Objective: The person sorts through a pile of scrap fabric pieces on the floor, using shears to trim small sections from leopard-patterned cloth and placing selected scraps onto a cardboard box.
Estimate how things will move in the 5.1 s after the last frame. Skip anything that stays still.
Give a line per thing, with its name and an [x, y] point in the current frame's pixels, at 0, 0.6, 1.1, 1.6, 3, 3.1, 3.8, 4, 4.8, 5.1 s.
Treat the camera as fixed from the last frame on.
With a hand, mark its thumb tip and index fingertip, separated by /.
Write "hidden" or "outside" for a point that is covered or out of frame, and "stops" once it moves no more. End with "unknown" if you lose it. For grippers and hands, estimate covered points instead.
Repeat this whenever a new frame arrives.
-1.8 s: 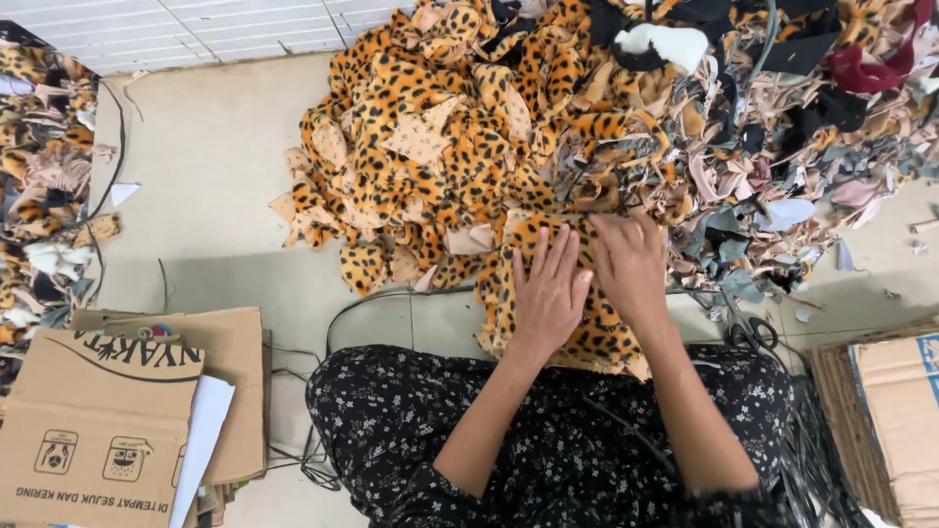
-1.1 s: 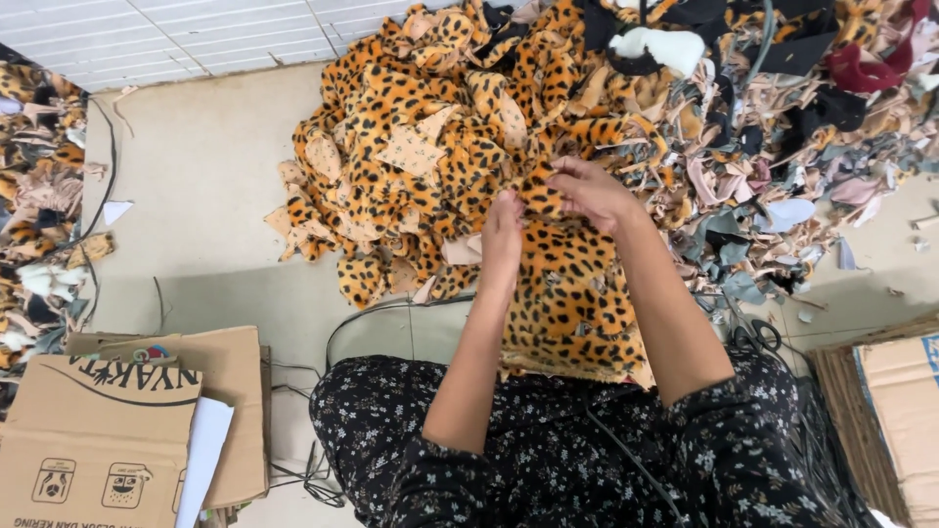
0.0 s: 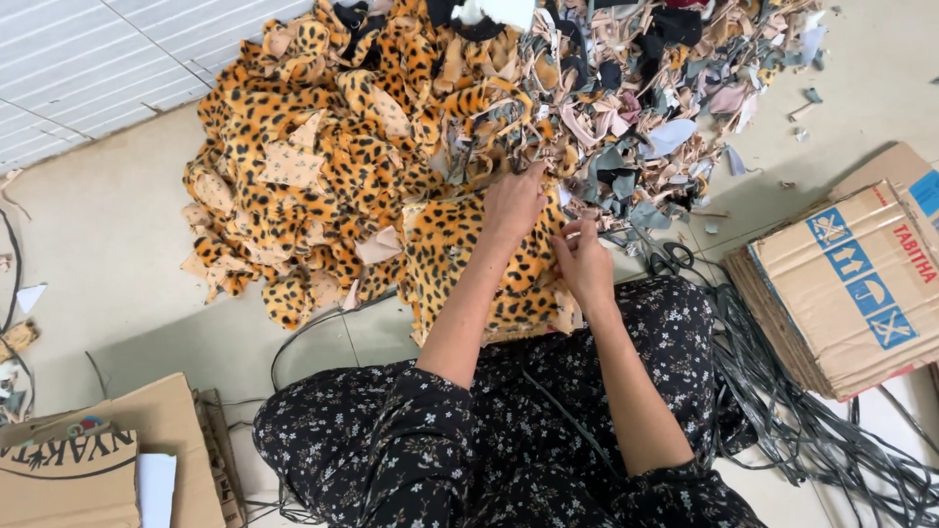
leopard-print fabric scrap: hidden hidden hidden hidden [394, 127] [385, 131] [452, 143] [458, 164] [569, 263] [565, 278]
left hand: [544, 199]/[546, 170] [533, 214]/[511, 191] [500, 204]/[482, 182] [402, 185]/[397, 184] [393, 145]/[375, 137] [392, 155]/[374, 146] [421, 143]/[448, 148] [447, 148]/[455, 141] [592, 256]/[559, 228] [561, 255]/[558, 246]
right hand: [549, 243]/[563, 238] [533, 213]/[533, 180] [500, 176]/[503, 150] [425, 174]/[428, 172] [457, 128]/[444, 131] [472, 158]/[458, 167] [449, 150]/[445, 125] [499, 123]/[479, 106] [570, 279]/[583, 262] [570, 293]/[580, 289]

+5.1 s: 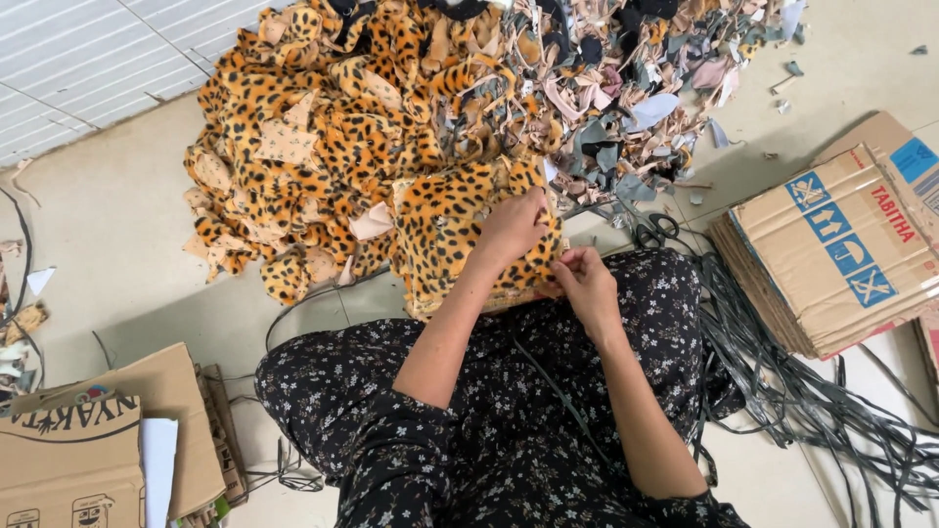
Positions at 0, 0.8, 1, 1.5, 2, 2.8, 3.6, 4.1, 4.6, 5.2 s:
small leopard-print fabric scrap: hidden hidden hidden hidden hidden [389, 157] [493, 190] [479, 190] hidden hidden
left hand: [544, 227]/[540, 218] [487, 230]/[473, 197] [490, 233]/[476, 200] [460, 218]/[445, 188] [382, 222]/[381, 209] [408, 173]/[406, 178] [484, 209]/[481, 217] [453, 200]/[454, 182] [451, 225]/[438, 199] [469, 221]/[456, 191]
right hand: [554, 264]/[564, 260] [514, 246]/[525, 208] [503, 252]/[512, 214] [465, 190]/[452, 176] [365, 205]/[355, 212] [406, 159]/[393, 127] [504, 172]/[499, 155] [498, 175]/[493, 151] [488, 203]/[476, 207] [474, 207]/[472, 174]

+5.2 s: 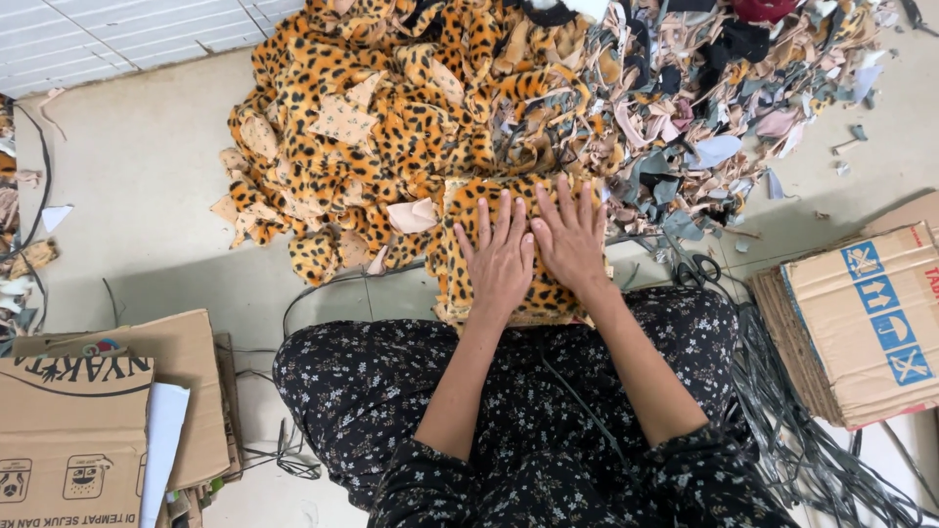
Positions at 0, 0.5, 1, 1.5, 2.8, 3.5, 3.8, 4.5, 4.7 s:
TABITHA cardboard sheet with blue symbols: [874, 320] [874, 320] [874, 320] [874, 320] [874, 320] [874, 320] [874, 320] [840, 298] [780, 275]
left hand: [531, 232]/[521, 199] [522, 228]/[518, 200] [522, 232]/[519, 204] [530, 242]/[523, 206] [526, 227]/[518, 197] [631, 239]/[631, 207] [854, 301]/[841, 271] [814, 267]/[816, 233] [722, 264]/[722, 230]
right hand: [535, 218]/[538, 184] [536, 269]/[534, 262] [533, 289]/[540, 283] [536, 258]/[538, 236] [530, 228]/[532, 192] [624, 235]/[640, 205] [858, 346]/[908, 338] [910, 386]/outside [867, 342]/[902, 331]

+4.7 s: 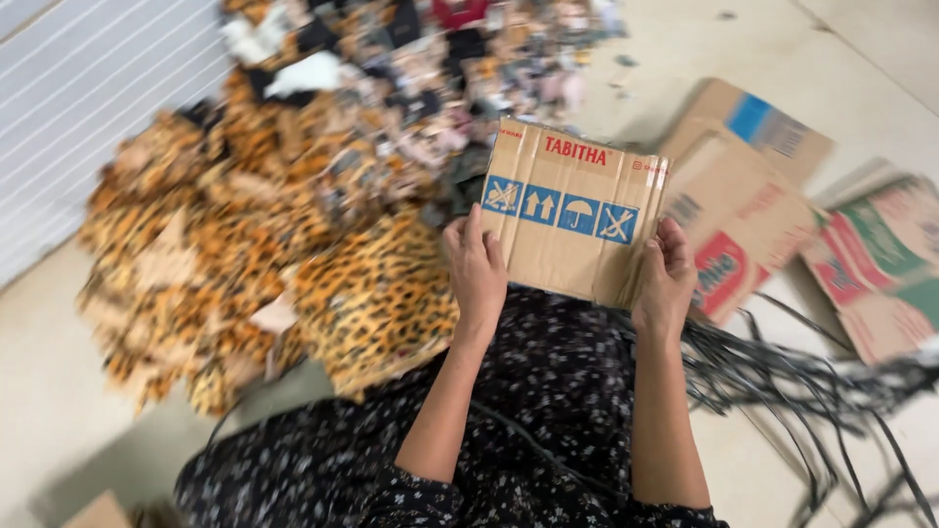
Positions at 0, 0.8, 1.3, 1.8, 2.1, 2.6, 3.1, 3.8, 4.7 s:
TABITHA cardboard sheet with blue symbols: [568, 214] [349, 298] [354, 298] stops
L-shaped leopard scrap with pale backing: hidden hidden hidden hidden hidden hidden [253, 219] [256, 238] [330, 251]
left hand: [491, 239]/[477, 210] [302, 358]/[258, 347] [328, 295]/[308, 263] [335, 297]/[312, 265] [334, 297]/[313, 264] [298, 290]/[277, 266] [239, 264]/[237, 248] [200, 245]/[214, 244] [262, 272]/[261, 272]
right hand: [646, 241]/[669, 218] [401, 267]/[393, 229] [336, 282]/[322, 252] [342, 282]/[324, 254] [342, 282]/[323, 254] [305, 216]/[298, 201] [256, 226]/[264, 214] [276, 251]/[256, 214] [350, 227]/[346, 216]

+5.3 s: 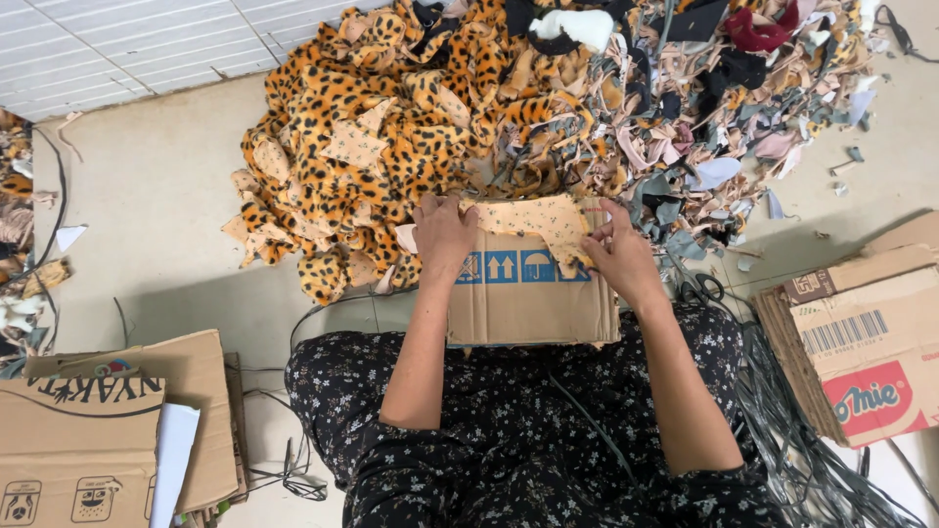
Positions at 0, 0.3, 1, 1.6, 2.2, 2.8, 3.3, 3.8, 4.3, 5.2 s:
long leopard scrap with pale backing: hidden hidden hidden hidden [417, 138] [480, 130] [529, 243] [522, 255] [519, 245] [509, 244]
left hand: [474, 211]/[458, 206] [480, 206]/[465, 211] [486, 209]/[476, 212] [455, 198]/[456, 194] [428, 167]/[397, 142] [445, 148]/[447, 142] [478, 227]/[475, 203] [468, 220]/[467, 186] [468, 202]/[463, 180] [417, 182]/[414, 171]
right hand: [585, 243]/[604, 205] [603, 246]/[606, 218] [589, 257]/[594, 247] [502, 162]/[492, 158] [431, 137]/[432, 129] [527, 104]/[518, 104] [600, 252]/[599, 244] [587, 295]/[594, 290] [581, 299]/[589, 295] [465, 182]/[456, 183]

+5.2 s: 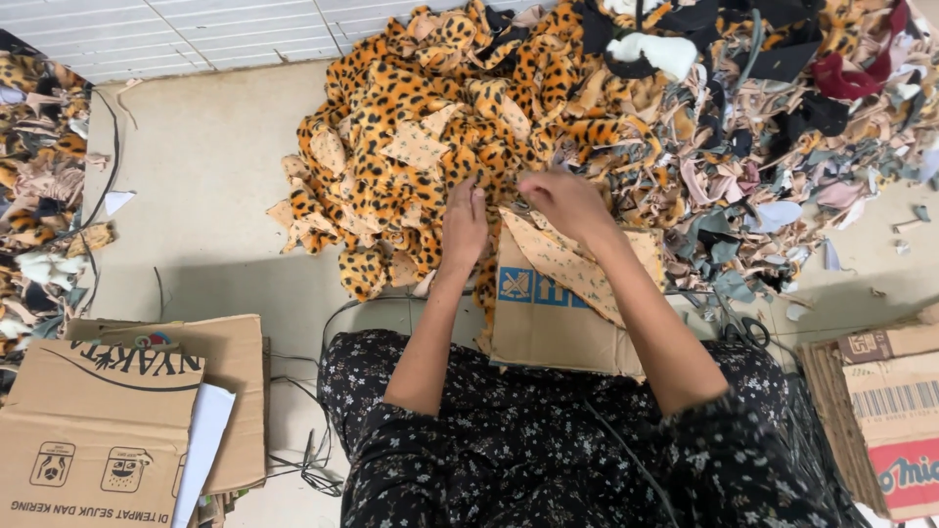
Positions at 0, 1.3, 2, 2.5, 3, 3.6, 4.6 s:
small leopard scrap with pale backing: hidden [527, 247] [653, 350] [645, 342] [630, 347] stops
leopard scrap with pale backing: hidden hidden hidden hidden hidden [484, 182] [532, 208]
left hand: [478, 189]/[474, 176] [515, 258]/[504, 234] [636, 358]/[621, 342] [631, 348]/[615, 329] [599, 292]/[584, 290] [475, 200]/[469, 189] [513, 176]/[528, 174]
right hand: [529, 194]/[518, 195] [535, 229]/[532, 224] [666, 326]/[665, 319] [650, 323]/[657, 311] [652, 281]/[662, 269] [497, 177]/[482, 180] [555, 169]/[542, 162]

